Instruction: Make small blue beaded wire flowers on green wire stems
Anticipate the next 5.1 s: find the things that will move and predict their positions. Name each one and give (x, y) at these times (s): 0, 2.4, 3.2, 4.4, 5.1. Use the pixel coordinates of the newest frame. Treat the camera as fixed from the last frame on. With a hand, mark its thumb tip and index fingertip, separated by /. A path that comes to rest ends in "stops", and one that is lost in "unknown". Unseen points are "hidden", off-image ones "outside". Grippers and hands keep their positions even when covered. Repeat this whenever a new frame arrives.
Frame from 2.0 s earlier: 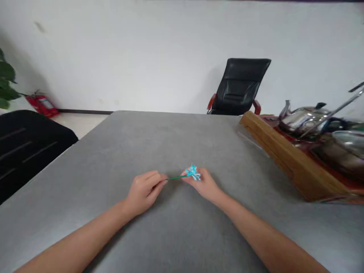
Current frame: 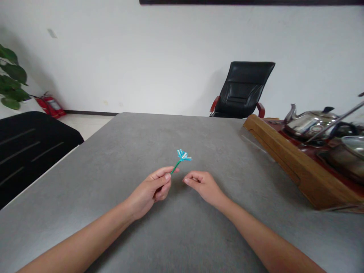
blue beaded flower with green stem: (182, 158) (156, 137) (166, 149) (171, 155) (174, 155)
left hand: (173, 175)/(178, 174) (159, 151)/(158, 151) (170, 160)/(171, 165) (169, 162)/(171, 165) (168, 165)/(171, 166)
right hand: (185, 180)/(185, 186) (258, 173)/(260, 146) (185, 166)/(186, 174) (177, 164)/(177, 149) (178, 161)/(178, 157)

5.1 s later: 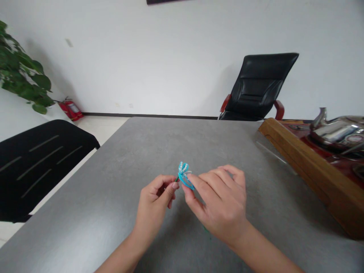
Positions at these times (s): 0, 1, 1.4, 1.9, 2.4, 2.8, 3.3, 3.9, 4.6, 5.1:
blue beaded flower with green stem: (183, 174) (179, 170) (172, 168) (170, 179) (176, 190) (186, 204) (192, 209) (177, 172) stops
thin green wrapping thread: (208, 234) (208, 234) (208, 225) (212, 224) (216, 217) (217, 218) (220, 221) (216, 218) (216, 215) (225, 198)
left hand: (178, 184)/(180, 183) (178, 181)/(178, 183) (175, 180)/(175, 178) (175, 185)/(175, 186) (179, 194)/(181, 195) (185, 204)/(184, 209) (190, 214)/(189, 223) (181, 181)/(179, 186) (178, 179)/(179, 181) (180, 181)/(178, 185)
right hand: (188, 185)/(188, 180) (199, 177)/(197, 169) (190, 185)/(194, 195) (203, 182)/(207, 192) (208, 178)/(204, 183) (187, 209)/(181, 192) (201, 186)/(204, 196) (201, 182)/(203, 191) (208, 180)/(208, 188) (180, 196)/(185, 198)

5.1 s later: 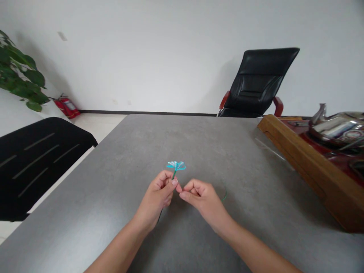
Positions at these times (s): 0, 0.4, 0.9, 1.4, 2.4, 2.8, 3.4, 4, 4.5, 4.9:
blue beaded flower with green stem: (176, 168) (176, 167) (174, 167) (175, 169) (167, 166) (172, 166) (169, 164) (181, 171) (180, 172) (176, 172)
thin green wrapping thread: (224, 195) (211, 211) (215, 212) hidden hidden (213, 208) (215, 208) (222, 194) (219, 193) (223, 195)
left hand: (179, 179)/(177, 183) (177, 177)/(175, 182) (171, 174)/(170, 181) (176, 177)/(178, 182) (172, 176)/(175, 180) (172, 176)/(173, 182) (172, 174)/(171, 178) (178, 180)/(177, 186) (180, 181)/(181, 184) (181, 182)/(177, 187)
right hand: (179, 193)/(183, 196) (192, 187)/(197, 194) (200, 181)/(204, 188) (202, 185)/(190, 176) (191, 187)/(195, 195) (202, 175)/(203, 183) (214, 170)/(212, 173) (181, 191)/(177, 183) (177, 185)/(176, 186) (182, 187)/(185, 196)

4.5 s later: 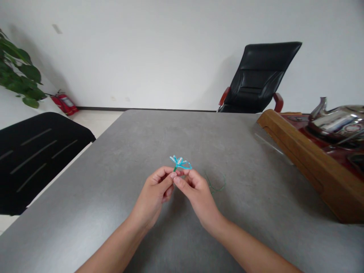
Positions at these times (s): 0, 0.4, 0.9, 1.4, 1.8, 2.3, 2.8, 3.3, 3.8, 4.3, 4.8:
blue beaded flower with green stem: (179, 165) (174, 164) (173, 164) (180, 164) (190, 172) (182, 164) (187, 166) (194, 171) (196, 170) (195, 165) (195, 165)
left hand: (178, 173)/(180, 176) (179, 174)/(175, 179) (175, 170)/(177, 172) (176, 172)/(179, 173) (184, 178)/(181, 176) (181, 176)/(178, 174) (180, 175)/(182, 174) (181, 179)/(183, 177) (183, 180)/(182, 181) (180, 178)/(179, 180) (180, 179)/(179, 181)
right hand: (175, 177)/(174, 178) (180, 179)/(183, 188) (193, 173)/(195, 182) (184, 182)/(179, 170) (180, 175)/(175, 186) (182, 177)/(185, 188) (182, 179)/(183, 186) (179, 177)/(179, 182) (185, 175)/(186, 184) stops

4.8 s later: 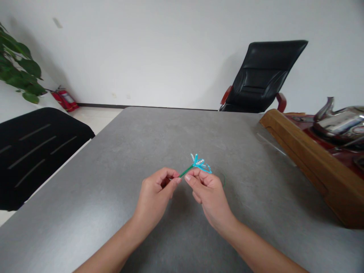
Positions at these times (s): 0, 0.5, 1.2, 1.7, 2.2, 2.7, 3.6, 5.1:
blue beaded flower with green stem: (196, 165) (197, 164) (195, 162) (196, 163) (208, 196) (209, 222) (189, 200) (199, 174)
thin green wrapping thread: (222, 180) (223, 180) (222, 180) (222, 181) (205, 193) (188, 205) hidden (203, 210)
left hand: (180, 178)/(179, 181) (182, 178)/(181, 182) (184, 180)/(182, 186) (181, 176)/(179, 188) (181, 194)/(181, 208) (180, 211)/(175, 225) (176, 197)/(178, 207) (174, 183)/(175, 192)
right hand: (186, 175)/(185, 182) (186, 175)/(186, 181) (187, 174)/(189, 180) (187, 177)/(186, 182) (188, 187)/(189, 190) (186, 196)/(188, 197) (191, 192)/(190, 197) (185, 184)/(187, 188)

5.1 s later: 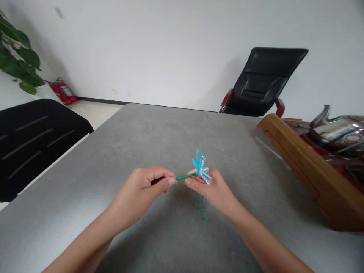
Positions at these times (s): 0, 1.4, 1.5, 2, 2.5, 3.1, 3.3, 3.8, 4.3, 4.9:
blue beaded flower with green stem: (198, 171) (194, 176) (193, 176) (188, 162) (189, 161) (206, 191) (210, 210) (201, 211) (195, 177) (190, 162)
thin green wrapping thread: (201, 207) hidden hidden hidden hidden (206, 212) (202, 198) hidden hidden hidden
right hand: (185, 181)/(186, 185) (190, 192)/(185, 195) (189, 194)/(185, 197) (186, 193)/(182, 198) (185, 192)/(179, 198) (185, 181)/(186, 187) (185, 181)/(185, 185) (190, 183)/(188, 188) (190, 193)/(185, 195) (188, 192)/(182, 198)

